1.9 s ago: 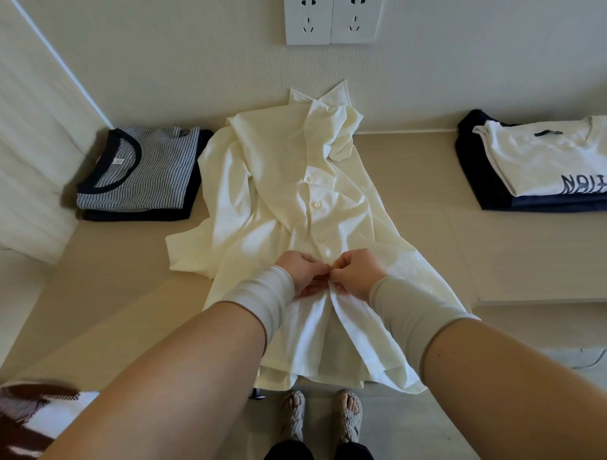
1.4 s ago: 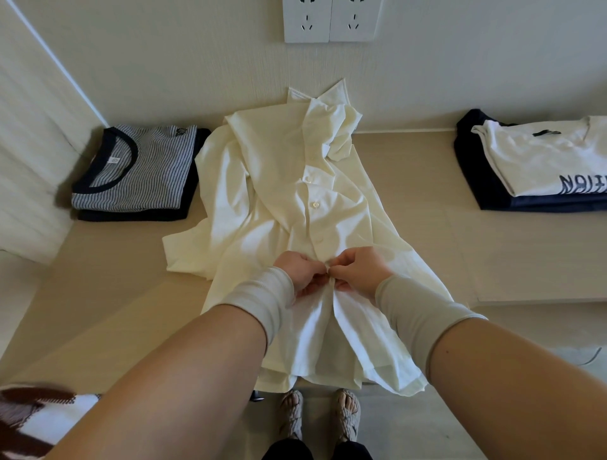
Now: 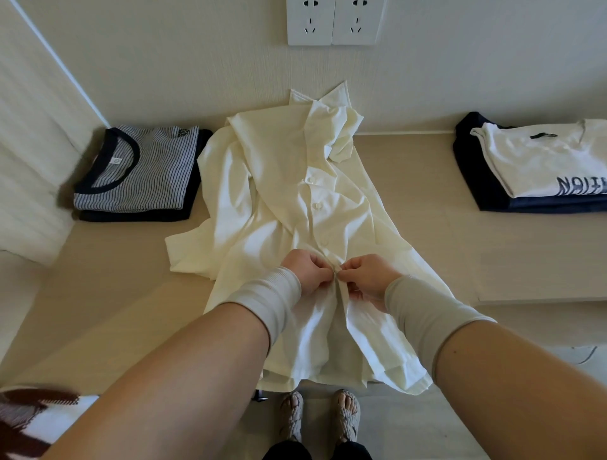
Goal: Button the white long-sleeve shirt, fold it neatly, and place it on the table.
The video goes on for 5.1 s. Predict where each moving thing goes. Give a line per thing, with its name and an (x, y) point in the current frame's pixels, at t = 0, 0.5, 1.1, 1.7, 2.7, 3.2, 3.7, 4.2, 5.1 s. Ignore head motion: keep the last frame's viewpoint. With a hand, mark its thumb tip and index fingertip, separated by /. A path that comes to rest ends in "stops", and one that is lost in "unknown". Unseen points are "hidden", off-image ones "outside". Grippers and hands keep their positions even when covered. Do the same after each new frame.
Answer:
white long-sleeve button shirt: (310, 237) (310, 235) (310, 237) (308, 237) (307, 266) (307, 287) (316, 294) (331, 263) outside
left hand: (332, 276)/(333, 277) (331, 273)/(334, 273) (333, 273)/(328, 273) (320, 272)/(318, 274) (292, 218)/(294, 187) (292, 239)/(292, 246) (318, 138)/(305, 168) (324, 56)/(334, 63) unknown
right hand: (337, 277)/(335, 280) (342, 274)/(336, 276) (334, 277)/(338, 274) (328, 283)/(333, 283) (344, 210)/(356, 194) (339, 192)/(347, 170) (316, 203)/(306, 205) (370, 118)/(381, 98) unknown

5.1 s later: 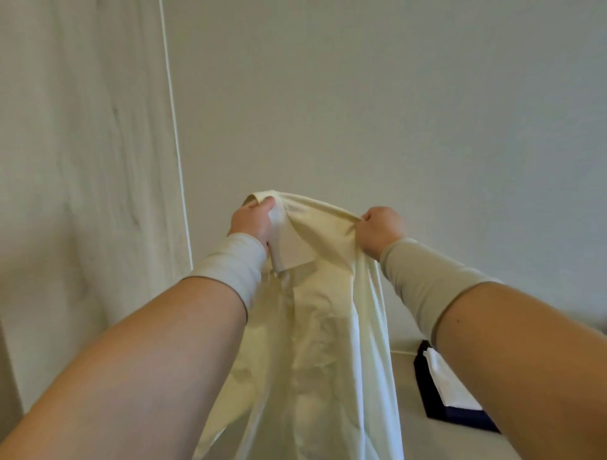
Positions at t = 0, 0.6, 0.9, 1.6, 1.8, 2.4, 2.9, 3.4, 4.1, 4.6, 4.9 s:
white long-sleeve button shirt: (318, 365) (335, 358) (338, 358) (357, 368) (349, 368) (339, 350) (328, 327) (342, 338) (327, 369) (302, 390) (269, 397)
left hand: (278, 197)/(275, 203) (307, 176)/(306, 193) (319, 190)/(317, 207) (283, 224)/(287, 242) (267, 215)/(277, 232) (393, 180)/(383, 191) (327, 158)/(317, 160) (261, 222)/(254, 235) (209, 212)/(203, 204) (194, 236)/(186, 220) (154, 239)/(154, 232)
right hand: (366, 223)/(360, 226) (352, 213)/(346, 200) (345, 198)/(351, 214) (389, 203)/(395, 210) (374, 240)/(382, 250) (386, 173)/(360, 188) (342, 207)/(323, 194) (374, 166)/(372, 166) (372, 236)/(370, 240) (357, 240)/(368, 248) (299, 282)/(308, 281)

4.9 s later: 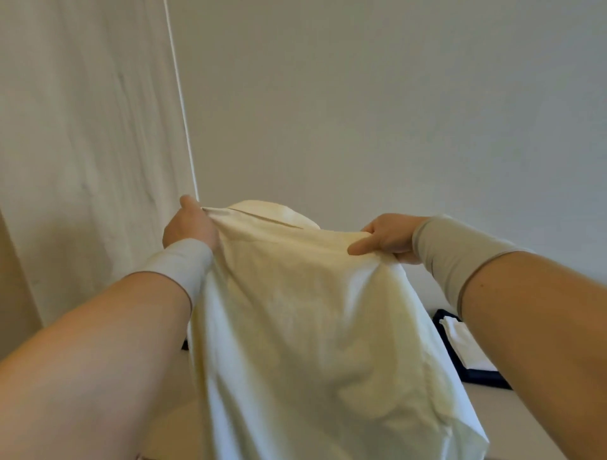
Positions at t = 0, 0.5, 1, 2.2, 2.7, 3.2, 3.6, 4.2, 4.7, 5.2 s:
white long-sleeve button shirt: (322, 365) (278, 367) (286, 360) (439, 293) (377, 399) (270, 404) (271, 410) (285, 383) (304, 402) (322, 396)
left hand: (191, 214)/(189, 207) (214, 264)/(207, 257) (212, 243)/(213, 246) (369, 152)/(327, 131) (271, 335)/(254, 332) (172, 377)/(158, 385) (226, 340)/(229, 332) (250, 329)/(246, 308) (305, 341)/(306, 344) (339, 343)/(325, 353)
right hand: (347, 254)/(351, 254) (352, 232)/(348, 235) (346, 234)/(337, 239) (440, 150)/(427, 148) (348, 273)/(344, 277) (249, 310)/(252, 300) (279, 340)/(282, 326) (287, 290)/(287, 273) (349, 368)/(355, 348) (410, 347)/(412, 351)

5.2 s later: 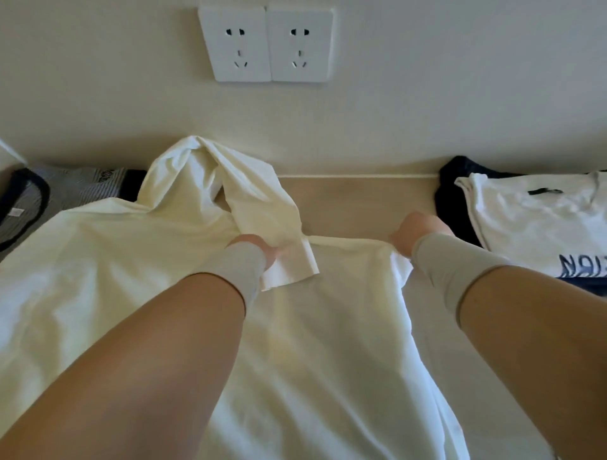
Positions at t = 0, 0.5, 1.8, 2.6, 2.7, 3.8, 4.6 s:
white long-sleeve button shirt: (256, 341) (282, 337) (278, 323) (260, 316) (255, 315) (223, 307) (179, 302)
left hand: (282, 244)/(258, 258) (315, 243)/(317, 219) (262, 226)/(260, 211) (244, 215)/(245, 208) (238, 214)/(234, 207) (120, 211)/(109, 200) (80, 212)/(75, 195)
right hand: (407, 239)/(409, 246) (407, 267)/(399, 266) (378, 233)/(369, 219) (359, 215)/(355, 214) (361, 214)/(357, 213) (227, 197)/(238, 164) (193, 225)/(194, 199)

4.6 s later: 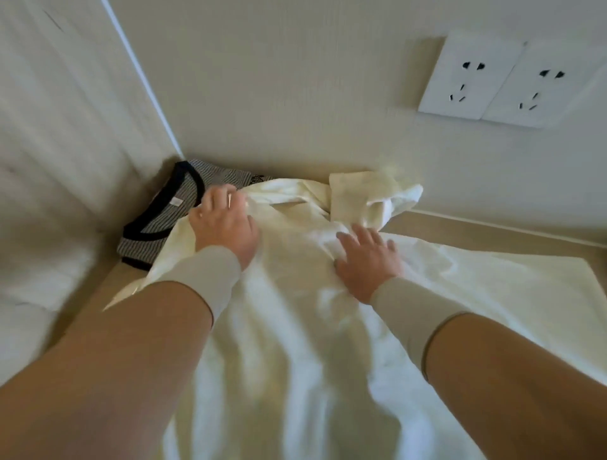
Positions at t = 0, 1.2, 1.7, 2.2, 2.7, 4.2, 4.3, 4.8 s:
white long-sleeve button shirt: (318, 332) (363, 433) outside outside outside outside outside outside
left hand: (243, 218)/(240, 200) (367, 414)/(357, 354) outside outside outside outside outside outside
right hand: (342, 252)/(343, 224) (539, 435)/(535, 393) outside outside outside outside outside outside

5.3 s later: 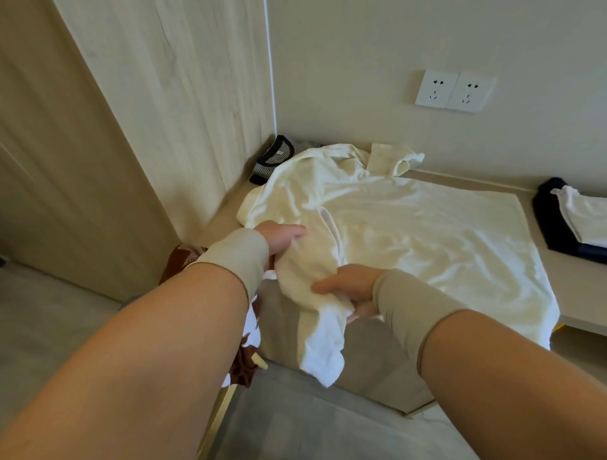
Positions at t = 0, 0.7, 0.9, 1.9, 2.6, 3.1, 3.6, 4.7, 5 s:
white long-sleeve button shirt: (394, 237) (416, 210) (402, 224) (373, 217) (369, 214) (397, 218) (424, 220) (425, 222) (439, 223)
left hand: (305, 231)/(298, 241) (329, 210)/(327, 219) (313, 190)/(306, 190) (263, 224)/(260, 228) (295, 210)/(296, 210) (422, 256)/(427, 260) (490, 264)/(486, 268) (528, 265)/(525, 251) (541, 268)/(544, 277)
right hand: (308, 291)/(314, 292) (362, 187)/(359, 201) (358, 264)/(372, 275) (319, 263)/(328, 254) (365, 258)/(368, 253) (497, 303)/(490, 299) (554, 299)/(547, 296) (564, 286)/(551, 290) (570, 287)/(545, 266)

